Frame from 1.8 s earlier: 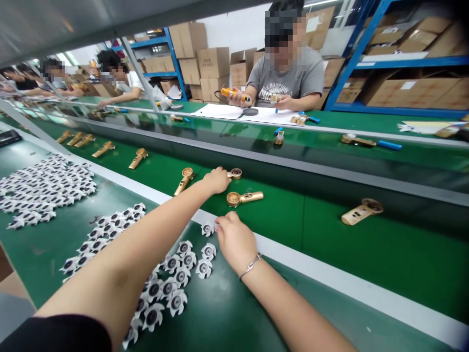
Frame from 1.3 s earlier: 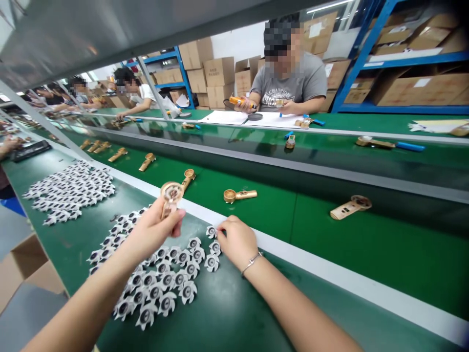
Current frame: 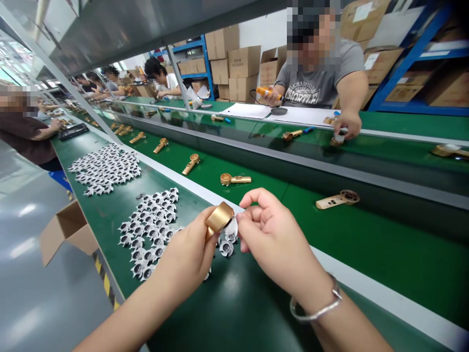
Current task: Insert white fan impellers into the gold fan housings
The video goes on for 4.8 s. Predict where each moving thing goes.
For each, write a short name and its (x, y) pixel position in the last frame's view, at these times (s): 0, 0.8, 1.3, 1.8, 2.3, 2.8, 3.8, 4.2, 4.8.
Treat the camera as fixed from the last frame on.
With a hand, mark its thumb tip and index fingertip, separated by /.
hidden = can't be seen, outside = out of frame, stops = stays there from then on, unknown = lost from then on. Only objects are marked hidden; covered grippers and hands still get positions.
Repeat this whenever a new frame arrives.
gold fan housing: (218, 219) (263, 181) (226, 171) stops
gold fan housing: (338, 199) (338, 199) (332, 183) (279, 186) (269, 193) (253, 200) (238, 177) stops
gold fan housing: hidden outside outside outside outside outside (450, 230) (384, 221) (259, 203)
white fan impeller: (231, 234) (231, 234) (249, 222) (286, 199) (292, 205) (275, 213) hidden hidden hidden
white fan impeller: hidden hidden hidden hidden hidden hidden hidden (267, 207) (280, 222)
left hand: (211, 232)/(218, 214) (254, 187)/(250, 179) (309, 187)/(305, 179) (262, 202)/(261, 199) (254, 206)/(258, 187) (241, 205)/(248, 190) (383, 221)/(375, 209) unknown
right hand: (237, 221)/(240, 212) (232, 228)/(233, 222) unknown

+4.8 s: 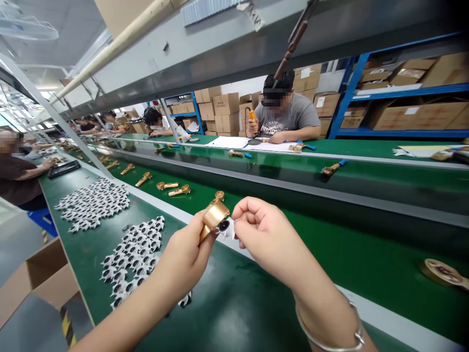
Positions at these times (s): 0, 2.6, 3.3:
gold fan housing: (214, 217) (191, 191) (191, 191)
gold fan housing: (443, 274) (210, 215) (211, 227)
white fan impeller: hidden (244, 213) (220, 233)
left hand: (211, 232)/(214, 220) (209, 212)/(220, 220) (201, 238)/(212, 214)
right hand: (240, 229)/(236, 222) (244, 200)/(243, 199) (227, 231)/(228, 228)

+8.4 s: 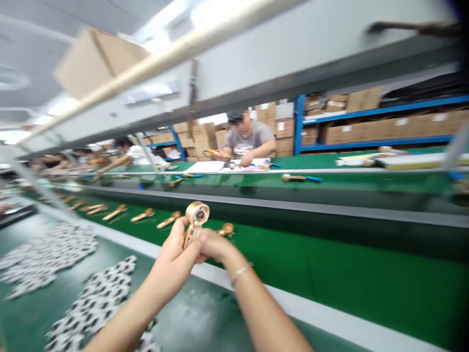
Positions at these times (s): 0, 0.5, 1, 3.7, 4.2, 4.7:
gold fan housing: (195, 219) (137, 244) (139, 244) hidden hidden (466, 343)
left hand: (209, 233)/(203, 227) (151, 256)/(154, 251) (146, 258)/(151, 240) unknown
right hand: (190, 229)/(191, 225) (160, 242)/(163, 237) (161, 239)/(164, 233) unknown

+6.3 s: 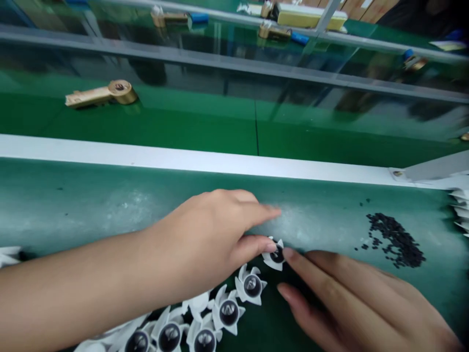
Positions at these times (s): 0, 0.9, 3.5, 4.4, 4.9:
gold fan housing: (103, 95) (203, 102) (177, 98) stops
white fan impeller: (276, 253) (338, 286) (211, 102) stops
white fan impeller: (250, 285) (250, 285) (270, 222) (363, 290) hidden
left hand: (269, 234)/(275, 215) (202, 142)/(185, 129) (270, 244)/(260, 210) (317, 291)/(339, 290) unknown

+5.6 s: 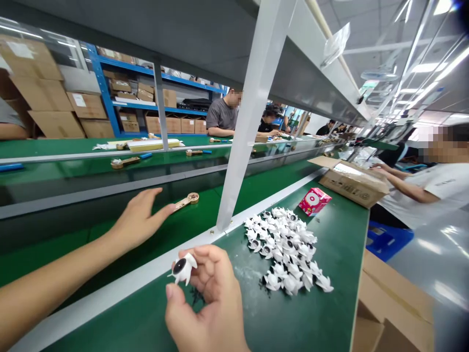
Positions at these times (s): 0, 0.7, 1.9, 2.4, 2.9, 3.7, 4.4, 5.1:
gold fan housing: (186, 201) (148, 251) (124, 312) (96, 242) (58, 259) (58, 259) (58, 259) hidden
white fan impeller: (183, 268) (161, 276) (147, 313) (106, 255) (113, 268) (113, 268) (113, 268) hidden
bunch of white fan impellers: (287, 256) (287, 256) (287, 256) (287, 256) (287, 256) (305, 269) (299, 230) outside
left hand: (172, 206)/(162, 195) (140, 278)/(151, 262) outside/(116, 344) (82, 272)/(84, 267) unknown
right hand: (165, 299)/(184, 258) (166, 283)/(179, 271) (142, 324)/(165, 303) (162, 278)/(168, 276) (295, 301)/(313, 246) (310, 304)/(315, 246) (303, 227)/(306, 221) outside

